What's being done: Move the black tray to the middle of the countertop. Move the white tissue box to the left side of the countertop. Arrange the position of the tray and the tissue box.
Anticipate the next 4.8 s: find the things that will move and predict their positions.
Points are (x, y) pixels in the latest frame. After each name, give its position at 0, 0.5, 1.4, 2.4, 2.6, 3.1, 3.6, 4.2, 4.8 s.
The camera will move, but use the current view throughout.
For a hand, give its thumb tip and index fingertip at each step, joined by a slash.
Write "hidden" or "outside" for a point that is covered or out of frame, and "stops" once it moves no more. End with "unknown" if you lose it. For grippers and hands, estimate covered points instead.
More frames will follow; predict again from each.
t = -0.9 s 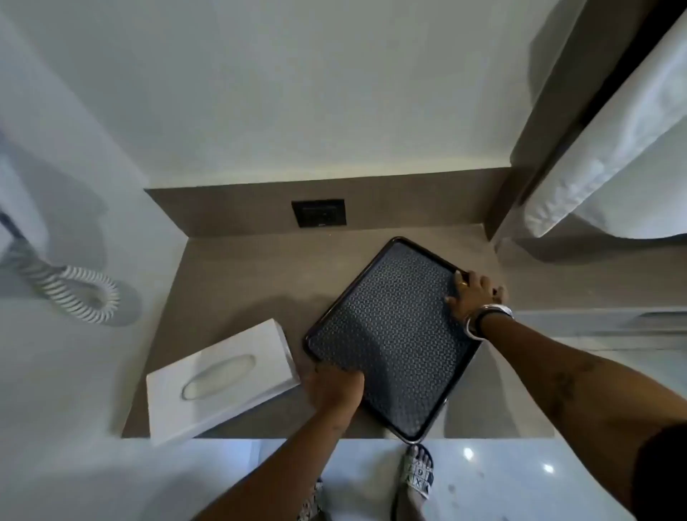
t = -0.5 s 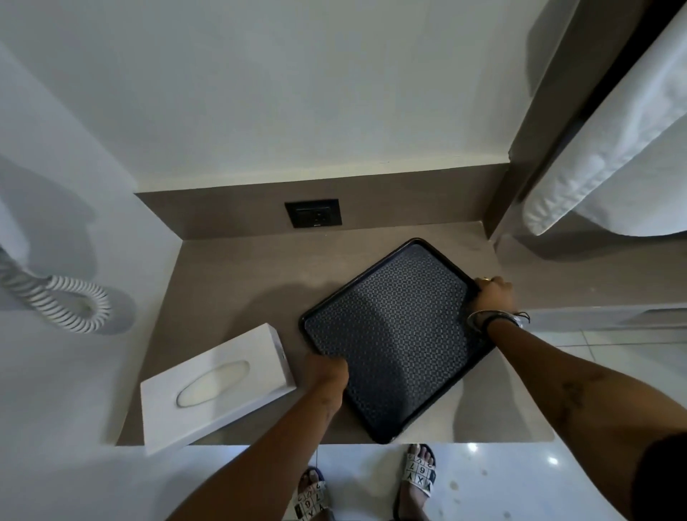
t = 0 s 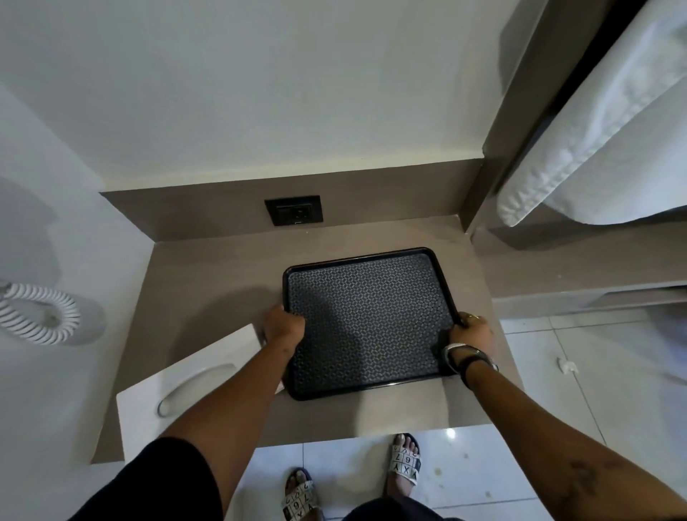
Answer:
black textured tray: (368, 321) (371, 321) (371, 309) (364, 274) stops
white tissue box: (195, 389) (195, 389) (195, 389) (195, 389) (195, 389) (195, 389) (191, 392) (157, 333) (152, 299)
left hand: (297, 318)/(296, 318) (316, 316)/(287, 308) (361, 402)/(340, 359) (353, 351)/(336, 317) (348, 343)/(330, 304) (235, 414)/(216, 336) (215, 429)/(204, 352) (200, 337)/(138, 305) (192, 297)/(127, 284)
right hand: (456, 330)/(455, 318) (446, 330)/(466, 321) (372, 403)/(394, 362) (369, 349)/(385, 314) (361, 356)/(378, 318) (281, 424)/(301, 367) (264, 430)/(291, 371) (262, 428)/(283, 370) (265, 423)/(282, 366)

